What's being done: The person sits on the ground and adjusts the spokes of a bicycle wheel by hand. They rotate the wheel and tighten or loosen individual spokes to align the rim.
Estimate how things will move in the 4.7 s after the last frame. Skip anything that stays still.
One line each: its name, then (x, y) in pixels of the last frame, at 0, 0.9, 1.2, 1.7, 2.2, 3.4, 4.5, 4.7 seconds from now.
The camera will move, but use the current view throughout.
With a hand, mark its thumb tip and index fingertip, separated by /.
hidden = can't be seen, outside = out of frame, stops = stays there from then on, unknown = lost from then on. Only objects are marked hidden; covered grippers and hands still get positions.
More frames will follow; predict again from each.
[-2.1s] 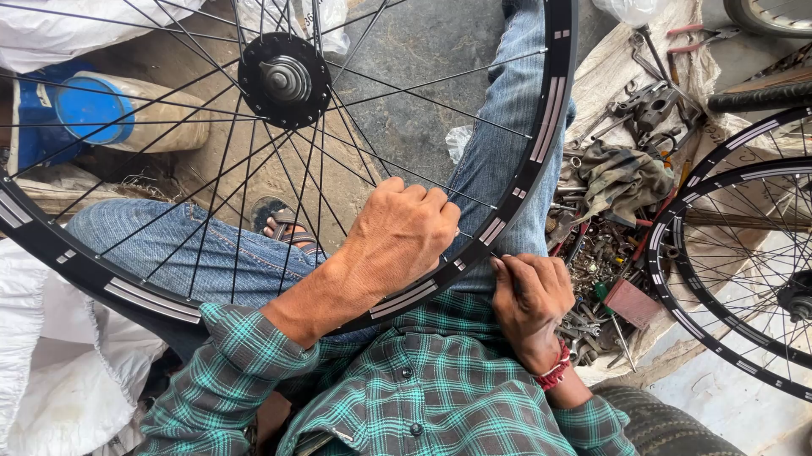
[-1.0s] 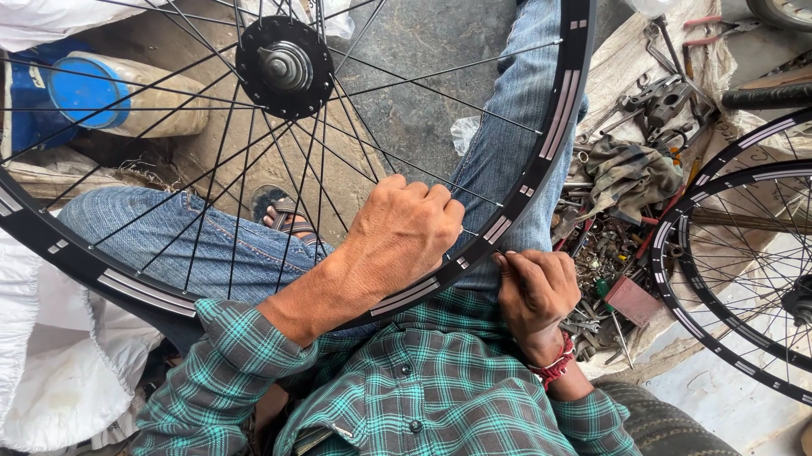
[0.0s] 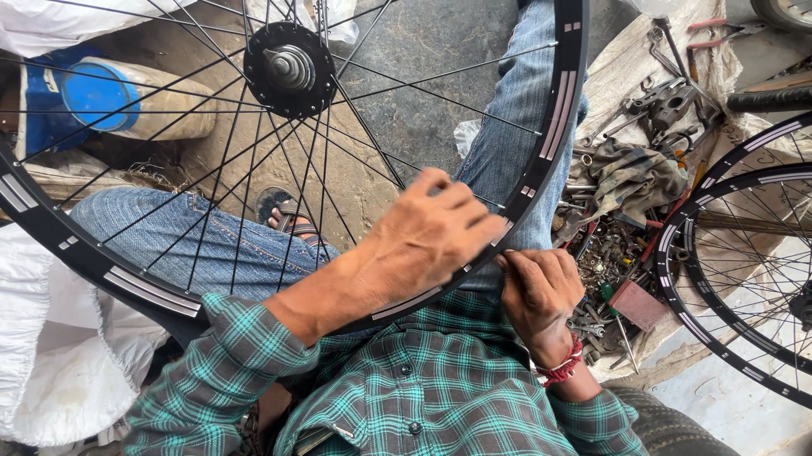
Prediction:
black spoked bicycle wheel: (289, 70) (301, 90) (302, 95) (301, 92) (305, 100) (300, 95) (293, 96) (289, 89)
left hand: (480, 235)/(493, 225) (469, 246)/(493, 240) (468, 254)/(495, 239) (471, 244)/(499, 230) (468, 260)/(506, 226) (464, 248)/(495, 223) (458, 244)/(487, 234) (464, 237)/(483, 231)
right hand: (502, 257)/(509, 253) (504, 266)/(514, 259) (501, 267)/(509, 259) (496, 267)/(507, 257) (492, 264)/(498, 247) (489, 259)/(499, 251) (485, 269)/(487, 257) (504, 277)/(491, 252)

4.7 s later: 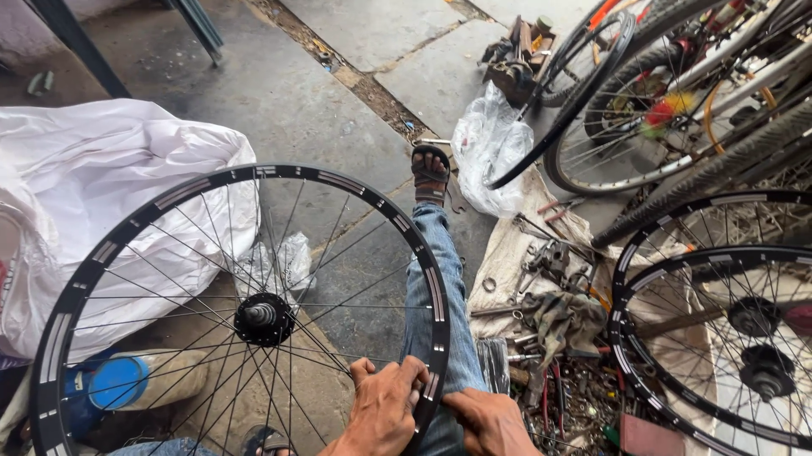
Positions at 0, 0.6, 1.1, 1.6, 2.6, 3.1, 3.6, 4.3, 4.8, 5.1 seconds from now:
black spoked bicycle wheel: (264, 319) (278, 299) stops
thin metal spoke tool: hidden hidden (453, 389) (449, 384) (451, 391) (449, 392) (448, 390) (471, 294) (485, 237) (488, 238)
left hand: (409, 388)/(422, 379) (414, 372)/(425, 354) (413, 365)/(425, 349) (408, 376)/(424, 336) (412, 370)/(426, 335) (414, 369)/(426, 342) (413, 371)/(425, 342) (406, 375)/(430, 344) (412, 380)/(420, 339) (413, 374)/(423, 344)
right hand: (470, 422)/(450, 401) (467, 396)/(471, 393) (462, 403)/(463, 389) (468, 398)/(463, 392) (466, 407)/(468, 404) (460, 402)/(463, 403) (459, 412)/(467, 415) (440, 236)/(452, 231) (407, 221)/(415, 210) (409, 222)/(417, 211)

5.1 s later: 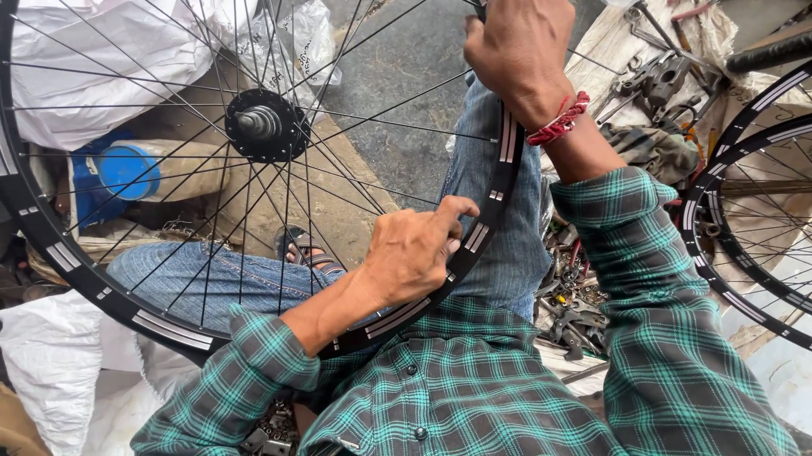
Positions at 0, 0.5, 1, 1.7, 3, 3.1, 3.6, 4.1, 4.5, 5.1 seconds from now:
black spoked bicycle wheel: (266, 125) (266, 129) (264, 127) (272, 143) (263, 149) (262, 144) (280, 142) (267, 153) (261, 144) (255, 142)
left hand: (449, 240)/(468, 209) (450, 241)/(461, 198) (446, 240)/(475, 204) (454, 233)/(474, 206) (394, 293)/(400, 280) (393, 292)/(401, 279) (401, 287)/(414, 277) (398, 296)/(407, 286) (406, 265)/(409, 250) (383, 222)/(396, 230)
right hand: (470, 19)/outside (470, 20)/(488, 3) (470, 18)/(487, 2) (469, 15)/(488, 9) (559, 113)/(566, 107) (530, 150)/(533, 145) (489, 129)/(482, 134) (498, 128)/(495, 134) (567, 134)/(578, 124) (401, 240)/(426, 177)

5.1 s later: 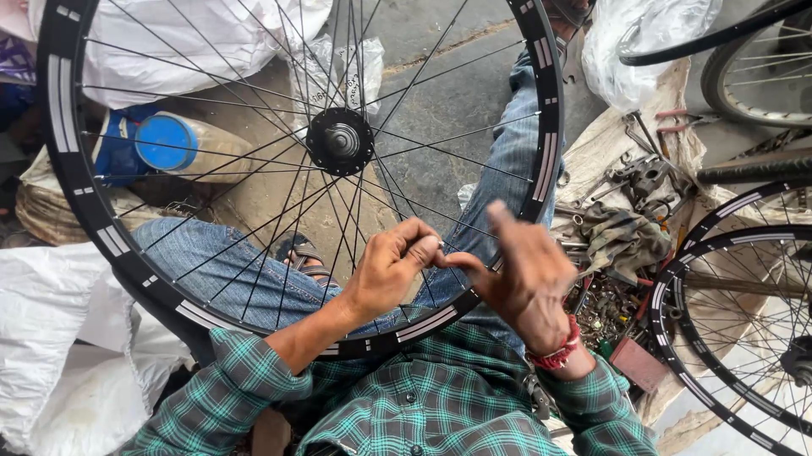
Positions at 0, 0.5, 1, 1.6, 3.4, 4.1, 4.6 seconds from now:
black spoked bicycle wheel: (340, 141) (340, 140) (342, 140) (340, 140) (336, 118) stops
thin metal spoke tool: hidden (600, 280) (601, 283) (597, 296) hidden (478, 320) (470, 311)
left hand: (434, 240)/(441, 250) (433, 236)/(439, 254) (438, 239)/(440, 255) (437, 242)/(437, 264) (447, 273)/(453, 264) (447, 271)/(445, 268) (448, 267)/(440, 269)
right hand: (455, 259)/(496, 207) (475, 248)/(491, 250) (468, 250)/(487, 251) (468, 261)/(483, 254) unknown

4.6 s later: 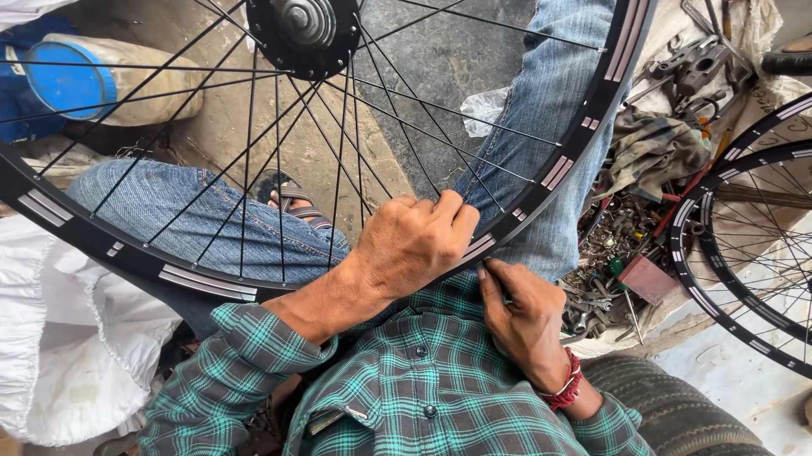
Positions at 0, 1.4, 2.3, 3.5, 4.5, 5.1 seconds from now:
black spoked bicycle wheel: (304, 28) (292, 33) (305, 41) (313, 20) (327, 28) (321, 52)
left hand: (459, 220)/(448, 224) (455, 220)/(448, 227) (462, 233)/(454, 230) (483, 256)/(501, 216) (484, 256)/(509, 218) outside
right hand: (483, 272)/(487, 264) (488, 266)/(495, 257) (483, 273)/(488, 266) (488, 274)/(491, 267) (493, 271)/(507, 244) (485, 275)/(488, 251)

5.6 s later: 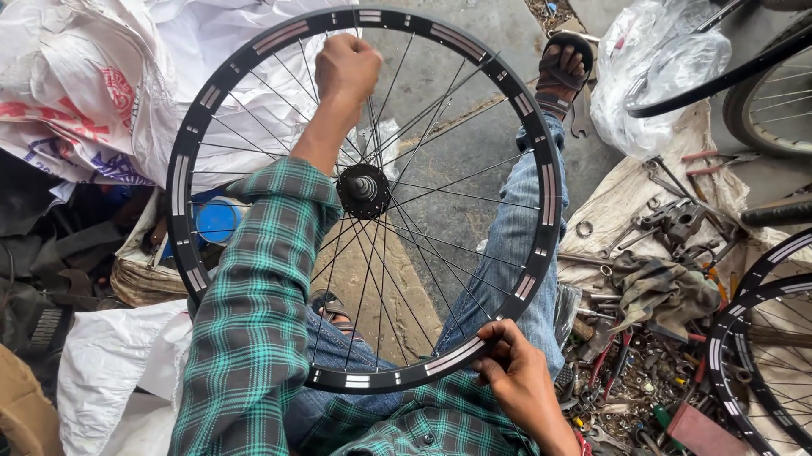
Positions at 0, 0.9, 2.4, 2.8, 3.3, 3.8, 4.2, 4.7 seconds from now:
black spoked bicycle wheel: (363, 191) (363, 187) (351, 177) (353, 177) (353, 177) (354, 173) (351, 173) (345, 171)
left hand: (375, 63)/(370, 58) (372, 93)/(330, 37) (461, 330)/(480, 320) (457, 330)/(479, 314) (464, 327)/(482, 312) (453, 320)/(490, 305) (456, 301)/(488, 295) (461, 309)/(483, 295)
right hand: (482, 360)/(481, 339) (485, 357)/(484, 336) (480, 352)/(490, 324) (475, 359)/(494, 339) (483, 362)/(483, 361) (490, 355)/(485, 352) (481, 349)/(486, 341) (480, 349)/(483, 337)

